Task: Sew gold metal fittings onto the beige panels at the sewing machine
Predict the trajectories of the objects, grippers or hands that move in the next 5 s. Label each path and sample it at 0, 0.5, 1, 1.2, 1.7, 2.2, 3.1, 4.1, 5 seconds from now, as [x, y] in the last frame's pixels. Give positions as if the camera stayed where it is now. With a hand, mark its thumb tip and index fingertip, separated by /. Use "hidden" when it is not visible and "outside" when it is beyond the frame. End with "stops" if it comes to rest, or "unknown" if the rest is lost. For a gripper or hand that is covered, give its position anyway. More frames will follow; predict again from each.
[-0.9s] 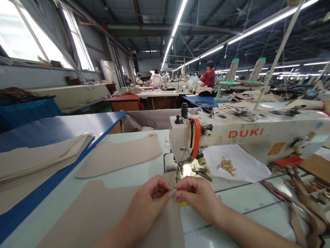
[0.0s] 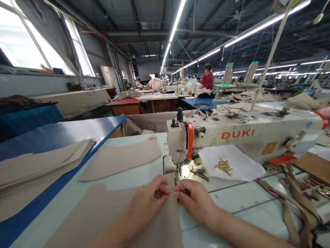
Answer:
beige panel: [111, 219] [114, 231] [115, 235] [115, 233] [120, 229] [121, 227] [121, 225] [123, 220] [117, 224]
gold metal ring with beige tab: [172, 193] [168, 191] [173, 187] stops
left hand: [166, 196]/[169, 187] [163, 204]/[166, 183] [171, 191]/[175, 195] [171, 190]/[175, 196] [172, 189]/[175, 194] [173, 188]/[175, 194] [173, 188]/[175, 194] [173, 187]/[176, 192] [172, 189]/[177, 192]
right hand: [178, 195]/[177, 200] [174, 192]/[175, 194] [174, 189]/[176, 192] [175, 187]/[177, 193] [181, 193]/[180, 196] [182, 196]/[181, 197] [191, 226]/[191, 224] [177, 220]/[182, 220] [176, 206]/[177, 205]

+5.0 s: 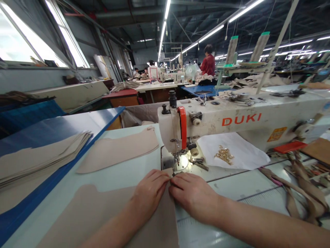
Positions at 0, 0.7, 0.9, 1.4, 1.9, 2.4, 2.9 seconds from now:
beige panel: [109, 218] [125, 199] [129, 193] [133, 185] [133, 185] [129, 195] [134, 187]
gold metal ring with beige tab: [170, 178] [176, 166] [177, 163] stops
left hand: [167, 181]/[173, 183] [175, 166]/[179, 169] [176, 163]/[179, 166] [177, 161]/[179, 163] [176, 161]/[179, 163] [173, 170]/[180, 168] [172, 169]/[179, 166]
right hand: [172, 197]/[173, 195] [180, 182]/[182, 181] [181, 178]/[181, 177] [181, 175]/[181, 174] [181, 175]/[181, 173] [181, 180]/[182, 180] [181, 178]/[183, 179]

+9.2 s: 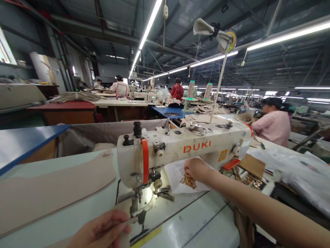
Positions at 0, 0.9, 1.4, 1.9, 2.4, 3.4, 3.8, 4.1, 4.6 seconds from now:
gold metal ring: hidden hidden [127, 230] [122, 230] [127, 225] [130, 239] [126, 237] [124, 239] [119, 242]
small beige fabric tab: hidden [131, 224] [128, 234] [121, 231] [125, 228] [127, 238] [121, 237] [121, 238] [117, 244]

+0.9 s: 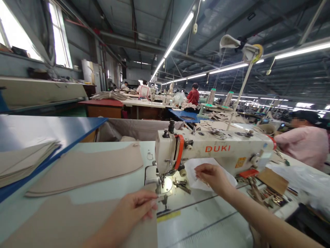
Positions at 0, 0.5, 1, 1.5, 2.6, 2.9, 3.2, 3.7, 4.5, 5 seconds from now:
gold metal ring: hidden [160, 200] [156, 199] [158, 197] [161, 208] [159, 205] [157, 205] [153, 208] [155, 205] [156, 204]
small beige fabric tab: [160, 198] [160, 203] [155, 200] [156, 199] [158, 207] [155, 204] [155, 205] [152, 209] [155, 206] [156, 205]
left hand: [158, 202]/[158, 201] [157, 206]/[159, 212] [152, 205]/[152, 210] [152, 207]/[151, 212] [159, 206]/[159, 206] [154, 193]/[157, 199] [158, 208]/[158, 203] [153, 215]/[152, 211] [154, 209]/[150, 210] [154, 208]/[153, 208]

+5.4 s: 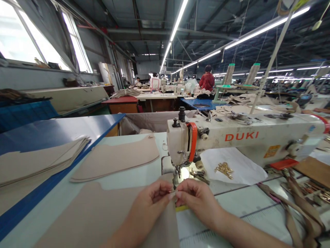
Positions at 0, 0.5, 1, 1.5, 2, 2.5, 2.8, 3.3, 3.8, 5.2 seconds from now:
beige panel: [109, 219] [109, 219] [109, 219] [109, 244] [116, 245] [120, 235] [122, 232] [127, 223] [131, 218] [136, 204]
gold metal ring: [173, 192] [173, 193] [171, 194] [167, 192] [172, 189] [173, 190] [174, 190] [173, 189] [174, 188] [180, 177]
small beige fabric tab: [174, 193] [175, 193] [175, 193] [171, 191] [174, 189] [176, 190] [176, 190] [175, 189] [175, 187] [181, 177]
left hand: [172, 196]/[173, 192] [173, 194]/[175, 200] [165, 197]/[167, 180] [163, 202]/[168, 189] [171, 192]/[174, 198] [170, 192]/[174, 196] [171, 191]/[173, 197] [172, 190]/[175, 196] [174, 190]/[176, 195] [180, 179]/[183, 182]
right hand: [175, 194]/[177, 197] [175, 194]/[173, 196] [180, 194]/[179, 198] [174, 193]/[175, 195] [174, 191]/[176, 196] [189, 223]/[186, 222] [180, 223]/[183, 220] [176, 225]/[181, 226] [176, 225]/[181, 227] [183, 195]/[183, 193]

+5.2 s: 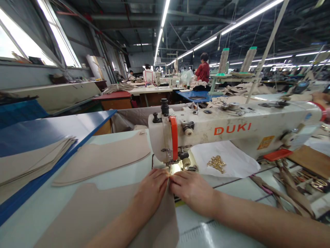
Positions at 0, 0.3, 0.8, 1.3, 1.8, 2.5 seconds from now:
beige panel: [109, 215] [115, 208] [118, 203] [115, 210] [113, 213] [115, 206]
left hand: [168, 178]/[172, 180] [168, 174]/[172, 175] stops
right hand: [173, 194]/[173, 192] [173, 189]/[173, 188] [174, 187]/[173, 186] [173, 189]/[173, 187] [173, 194]/[173, 193] [172, 190]/[174, 189]

